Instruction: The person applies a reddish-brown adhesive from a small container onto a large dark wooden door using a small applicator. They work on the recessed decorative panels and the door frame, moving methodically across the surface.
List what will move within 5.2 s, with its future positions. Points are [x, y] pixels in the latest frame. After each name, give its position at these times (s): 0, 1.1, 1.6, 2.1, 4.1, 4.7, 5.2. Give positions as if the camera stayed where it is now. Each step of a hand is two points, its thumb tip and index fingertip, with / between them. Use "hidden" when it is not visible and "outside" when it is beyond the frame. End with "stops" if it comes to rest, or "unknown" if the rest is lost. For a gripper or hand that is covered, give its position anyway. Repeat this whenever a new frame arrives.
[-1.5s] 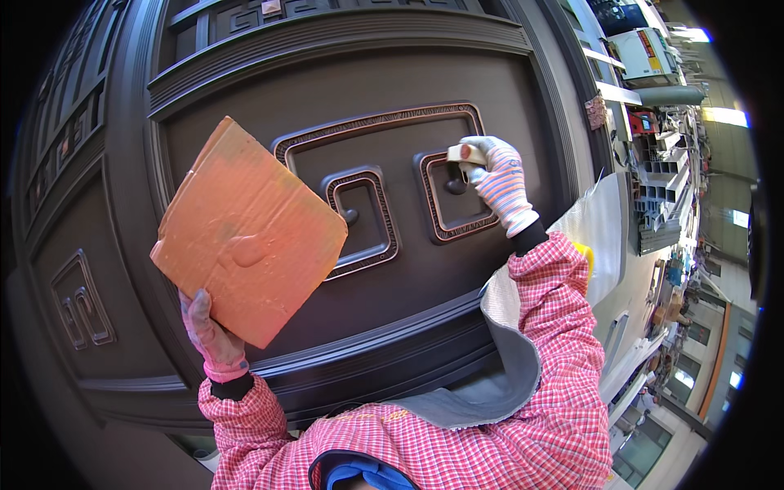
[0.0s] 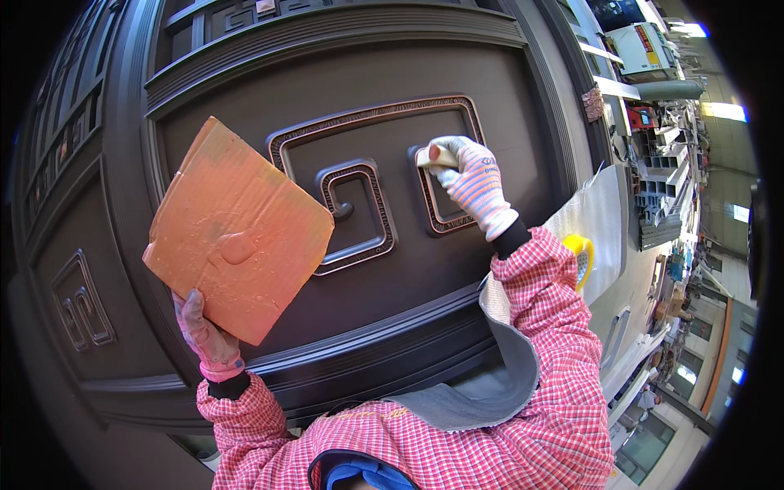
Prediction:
copper-painted cardboard palette: [239, 229] [239, 229] [243, 231] [254, 258] [203, 266] [201, 270] [202, 280]
small cream sponge applicator: [435, 156] [448, 214] [462, 228] [590, 260] [406, 173] [413, 212] [421, 204]
left hand: [193, 294]/[179, 255] [192, 292]/[179, 253] [195, 293]/[183, 253] [219, 317]/[196, 268] [172, 331]/[158, 291] [170, 332]/[153, 292] [177, 340]/[158, 300]
right hand: [433, 165]/[432, 147] [448, 223]/[443, 204] [466, 236]/[458, 220] [577, 279]/[602, 234] [409, 189]/[401, 168] [415, 226]/[407, 203] [413, 223]/[413, 194]

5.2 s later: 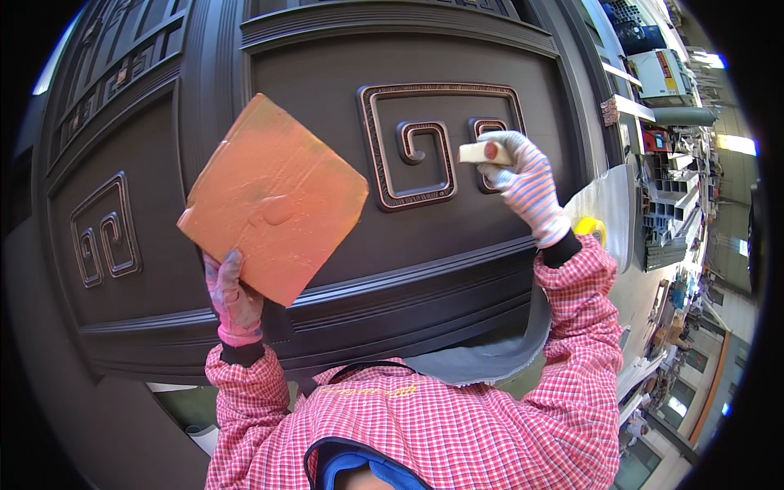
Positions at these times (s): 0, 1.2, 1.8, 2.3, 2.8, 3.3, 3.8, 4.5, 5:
copper-painted cardboard palette: [273, 198] [268, 192] [271, 185] [268, 185] [265, 185] [265, 184] [267, 185] [284, 186] [264, 223]
small cream sponge applicator: [484, 152] [442, 122] [451, 125] [451, 124] [423, 140] [427, 154] [424, 159] [400, 130] [308, 242]
left hand: [234, 253]/[214, 217] [227, 240]/[216, 204] [227, 233]/[217, 201] unknown
right hand: [476, 166]/[479, 143] [440, 132]/[437, 113] [454, 135]/[447, 118] [449, 133]/[449, 115] [426, 150]/[418, 133] [428, 164]/[422, 145] [429, 166]/[421, 148] [392, 151]/[395, 117] [326, 248]/[303, 235]

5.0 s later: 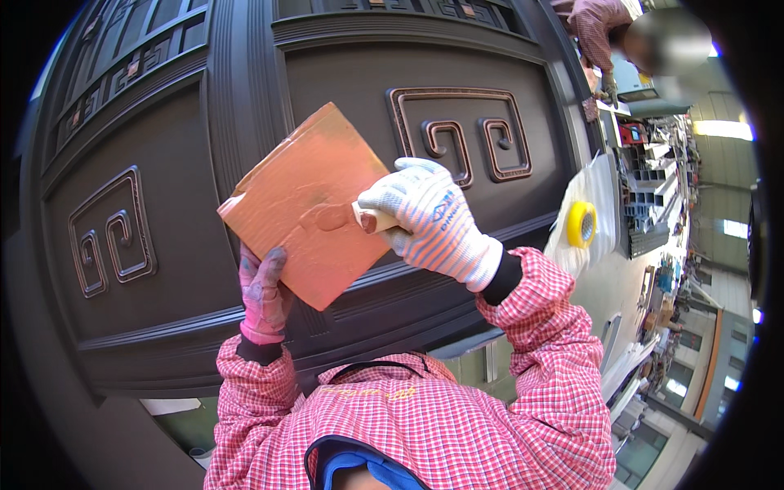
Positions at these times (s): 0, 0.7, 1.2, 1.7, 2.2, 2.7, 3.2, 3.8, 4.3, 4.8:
copper-painted cardboard palette: [314, 206] [291, 200] [292, 198] [293, 196] [288, 196] [284, 195] [283, 200] [280, 224] [196, 311] [140, 312]
small cream sponge applicator: [372, 217] [438, 192] [467, 187] [459, 163] [409, 112] [416, 129] [422, 173] [420, 174] [212, 319] [141, 265]
left hand: [279, 251]/[263, 209] [252, 253]/[230, 219] unknown
right hand: [385, 224]/[372, 208] [439, 198]/[435, 183] [467, 194]/[464, 177] [456, 171]/[458, 155] [410, 118]/[406, 106] [419, 137]/[412, 126] [426, 180]/[418, 169] [418, 189]/[416, 161] [225, 315]/[199, 320] [147, 266]/[131, 261]

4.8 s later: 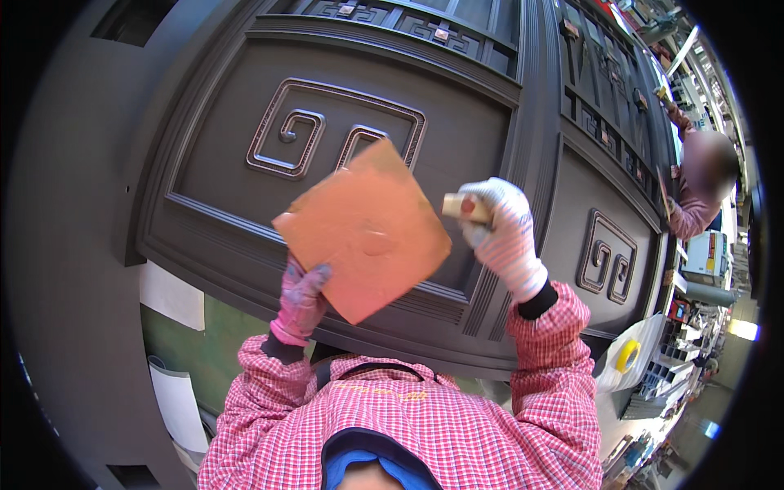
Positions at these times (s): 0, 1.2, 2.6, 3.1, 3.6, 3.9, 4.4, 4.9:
copper-painted cardboard palette: [364, 230] [302, 143] [309, 147] [332, 160] [309, 159] [294, 155] stops
small cream sponge applicator: [466, 207] [441, 138] [419, 197] [365, 162] [440, 157] [431, 183] [432, 180] [413, 214]
left hand: [326, 270]/[313, 228] [258, 166]/[256, 147] [267, 172]/[263, 152] [296, 182]/[299, 158] [268, 185]/[266, 165] [254, 180]/[250, 159] stops
right hand: [464, 211]/[464, 197] [439, 145]/[439, 134] [422, 201]/[417, 191] [369, 170]/[361, 151] [433, 164]/[437, 149] [427, 189]/[429, 175] [430, 187]/[432, 174] [411, 220]/[411, 207]

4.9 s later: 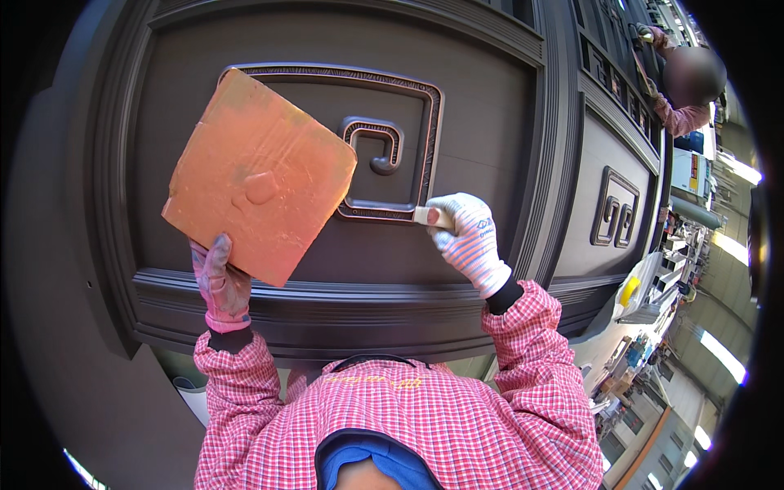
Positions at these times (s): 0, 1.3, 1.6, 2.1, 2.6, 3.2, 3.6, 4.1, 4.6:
copper-painted cardboard palette: [258, 176] [256, 232] [242, 233] [213, 203] [213, 183] stops
small cream sponge applicator: [432, 217] [369, 264] [284, 269] [407, 149] [404, 130] [416, 133] [429, 139] [422, 161] [421, 168]
left hand: [222, 237]/[201, 202] [233, 284]/[223, 243] [221, 282]/[221, 244] [183, 257]/[182, 225] [178, 234]/[177, 205] stops
right hand: [430, 224]/[429, 210] [357, 272]/[363, 249] [292, 272]/[270, 255] [396, 159]/[405, 142] [400, 138]/[403, 126] [412, 142]/[414, 128] [422, 150]/[427, 131] [416, 169]/[419, 153] [418, 176]/[422, 159]

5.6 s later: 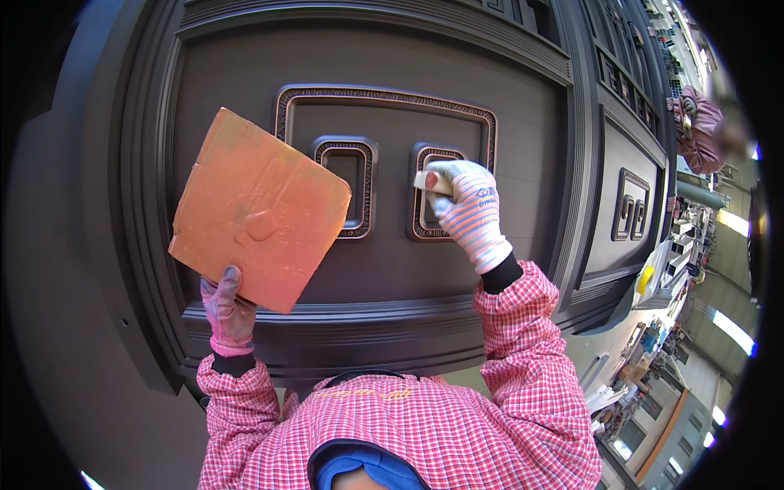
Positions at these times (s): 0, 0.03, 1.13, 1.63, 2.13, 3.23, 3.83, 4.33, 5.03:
copper-painted cardboard palette: [258, 209] [257, 210] [282, 227] [277, 251] [218, 232] [214, 218] [212, 218] [210, 218] [193, 233]
small cream sponge applicator: [432, 183] [431, 189] [416, 232] [327, 282] [401, 154] [394, 180] [394, 190] [391, 221] [329, 239]
left hand: [230, 270]/[219, 236] [229, 270]/[219, 237] [256, 283]/[248, 248] [259, 304]/[256, 266] [198, 288]/[191, 258] [188, 275]/[182, 245] unknown
right hand: [432, 195]/[430, 179] [431, 202]/[429, 186] [406, 245]/[417, 220] [334, 282]/[320, 280] [399, 167]/[400, 143] [395, 191]/[391, 169] [392, 199]/[392, 179] [386, 229]/[386, 215] [328, 245]/[323, 231]

